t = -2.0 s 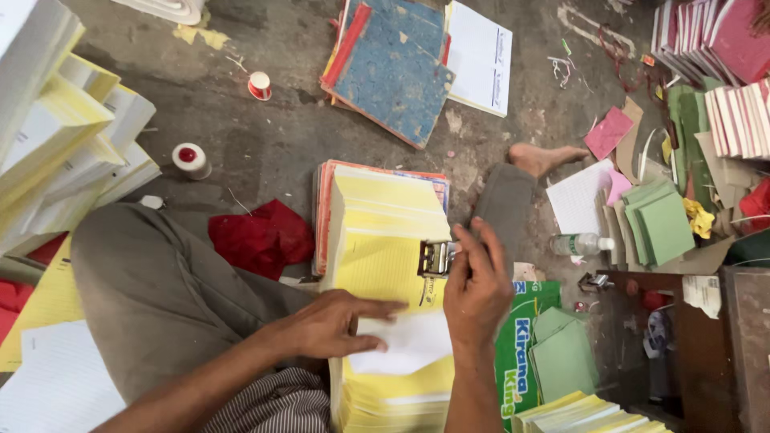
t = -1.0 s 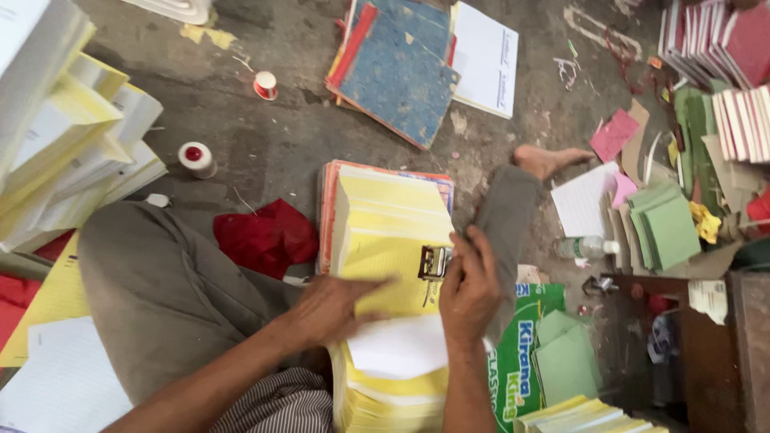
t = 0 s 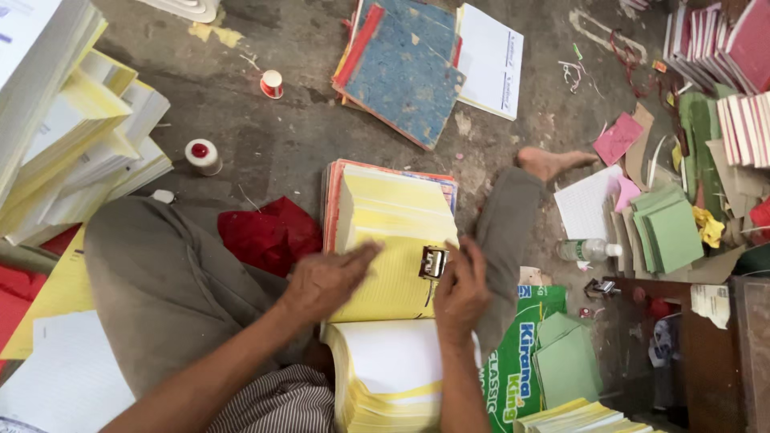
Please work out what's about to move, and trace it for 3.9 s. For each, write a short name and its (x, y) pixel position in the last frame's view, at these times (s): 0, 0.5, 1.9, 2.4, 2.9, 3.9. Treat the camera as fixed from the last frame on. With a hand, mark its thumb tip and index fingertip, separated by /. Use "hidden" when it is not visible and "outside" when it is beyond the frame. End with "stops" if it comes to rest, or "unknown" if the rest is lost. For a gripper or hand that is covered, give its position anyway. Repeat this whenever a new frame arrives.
metal numbering stamp: (434, 263) (436, 269) (439, 269) (437, 265) (441, 258) (459, 261)
left hand: (362, 286)/(381, 253) (361, 274)/(375, 248) (353, 268)/(375, 250) (349, 269)/(372, 248) stops
right hand: (456, 253)/(451, 235) (458, 258)/(450, 242) (457, 261)/(452, 242) (458, 261)/(451, 243) (466, 258)/(461, 238) (489, 267)/(488, 248)

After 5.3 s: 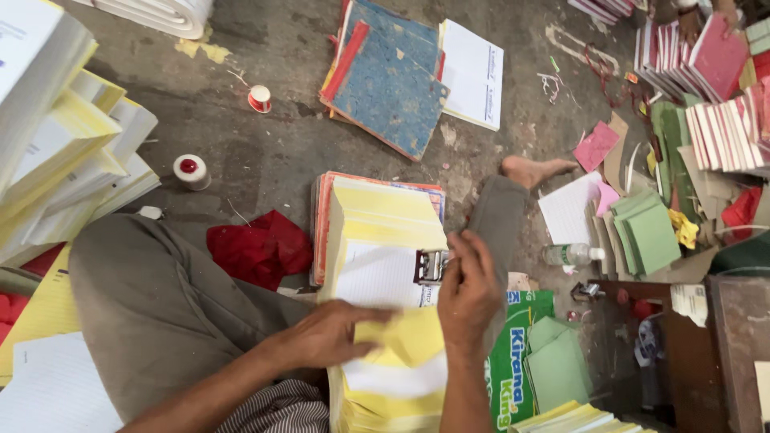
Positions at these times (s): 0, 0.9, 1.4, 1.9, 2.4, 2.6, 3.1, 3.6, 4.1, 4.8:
left hand: (370, 336)/(393, 305) (340, 282)/(362, 260) (341, 278)/(364, 255) (348, 277)/(360, 251) (352, 304)/(376, 287) (367, 312)/(379, 278) (367, 333)/(387, 301) (339, 291)/(363, 265) (358, 286)/(371, 260) (349, 290)/(369, 274)
right hand: (456, 262)/(453, 242) (447, 264)/(443, 246) (444, 260)/(435, 240) (447, 258)/(438, 241) (472, 251)/(470, 233) (460, 251)/(456, 234) (455, 259)/(451, 240) (466, 264)/(464, 247) (458, 266)/(453, 245) (471, 260)/(465, 242)

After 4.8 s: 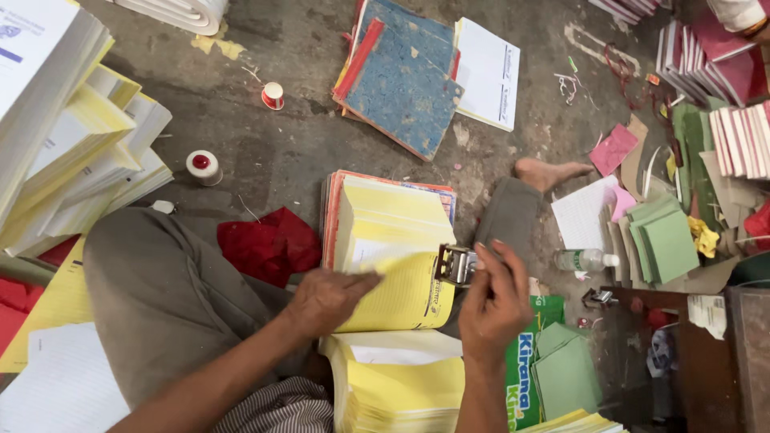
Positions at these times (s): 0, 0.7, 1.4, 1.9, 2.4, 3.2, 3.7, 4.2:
metal numbering stamp: (456, 266) (445, 271) (452, 274) (456, 273) (450, 265) (438, 275) (462, 273) (450, 269)
left hand: (363, 292)/(383, 277) (382, 326)/(401, 295) (354, 282)/(379, 265) (364, 289)/(388, 272) (357, 285)/(380, 269) (366, 278)/(381, 254) (362, 302)/(387, 287) (357, 284)/(381, 264)
right hand: (488, 268)/(483, 250) (469, 264)/(465, 244) (477, 277)/(473, 258) (484, 275)/(481, 255) (481, 270)/(475, 251) (458, 264)/(452, 247) (490, 265)/(487, 247) (473, 268)/(469, 250)

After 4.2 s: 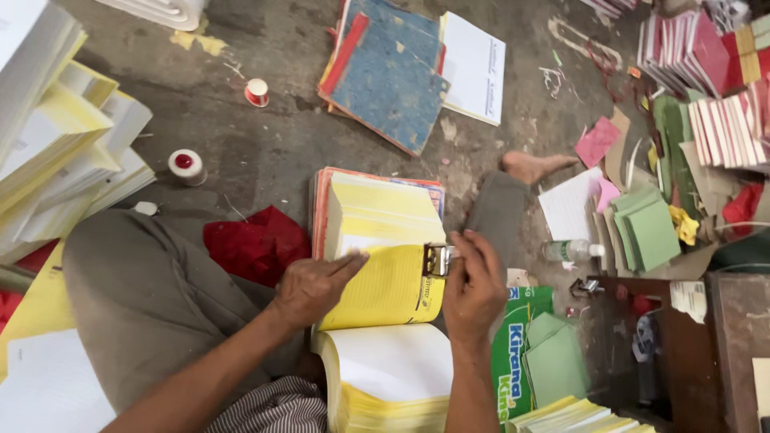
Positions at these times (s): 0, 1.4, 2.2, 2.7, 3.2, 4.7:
metal numbering stamp: (438, 260) (429, 259) (448, 263) (448, 258) stops
left hand: (345, 278)/(368, 257) (343, 268)/(361, 249) (341, 283)/(365, 261) (366, 362)/(397, 336) (338, 269)/(360, 249) (363, 371)/(376, 361)
right hand: (461, 258)/(456, 241) (449, 253)/(443, 235) (478, 255)/(477, 237) (476, 246)/(475, 232) (483, 255)/(481, 239) (474, 238)/(474, 224)

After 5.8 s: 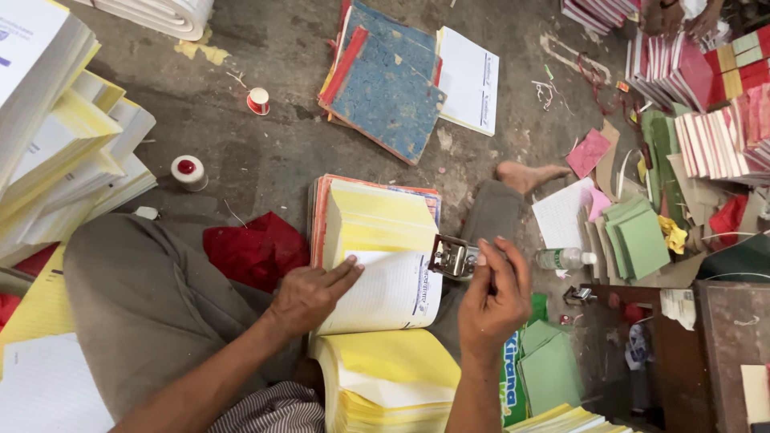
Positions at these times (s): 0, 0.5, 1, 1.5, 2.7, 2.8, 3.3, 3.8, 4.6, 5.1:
metal numbering stamp: (452, 257) (451, 263) (443, 258) (449, 256) (506, 272) (500, 287) (523, 290) (552, 293) stops
stack of yellow and white printed sheets: (380, 313) (382, 318) (381, 313) (382, 315) (415, 311) (431, 319) (409, 325) (406, 323) (402, 315) (412, 305)
left hand: (333, 285)/(356, 267) (359, 296)/(367, 270) (367, 318)/(385, 295) (338, 280)/(357, 257) (389, 366)/(398, 354) (389, 337)/(394, 329) (369, 277)/(355, 250) (368, 278)/(352, 247) (379, 233)/(362, 250) (401, 251)/(388, 265)
right hand: (487, 260)/(485, 245) (475, 249)/(473, 233) (469, 258)/(467, 241) (474, 258)/(474, 242) (498, 264)/(500, 255) (491, 281)/(493, 272) (441, 301)/(445, 272) (394, 320)/(398, 284) (389, 309)/(386, 304) (397, 305)/(394, 305)

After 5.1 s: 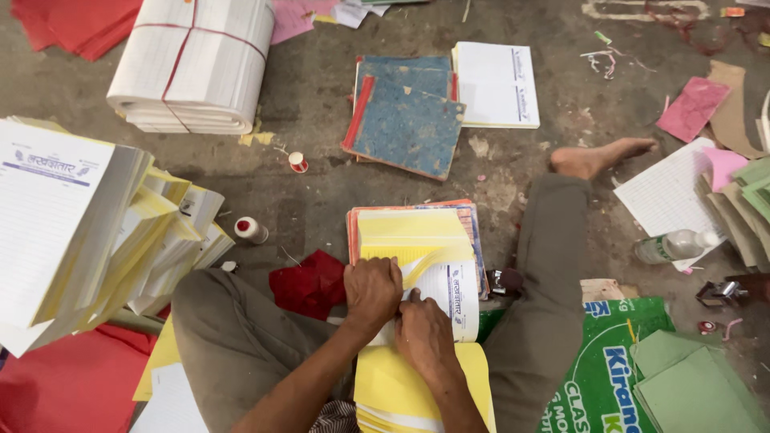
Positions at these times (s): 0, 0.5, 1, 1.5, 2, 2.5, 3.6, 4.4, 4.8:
stack of yellow and white printed sheets: (419, 320) (431, 311) (412, 305) (411, 324) (413, 307) (413, 314) (416, 288) (407, 308) (407, 315)
left hand: (394, 266)/(388, 281) (410, 256)/(395, 216) (395, 257)/(393, 218) (371, 242)/(351, 217) (369, 251)/(355, 218) (383, 229)/(368, 236) (410, 237)/(393, 203) (393, 234)/(382, 236) (379, 260)/(385, 257)
right hand: (402, 321)/(403, 322) (405, 322)/(407, 316) (402, 310)/(402, 305) (397, 305)/(397, 280) (401, 321)/(398, 303) (398, 326)/(395, 308) (403, 330)/(394, 309) (398, 321)/(395, 303) (401, 310)/(399, 290)

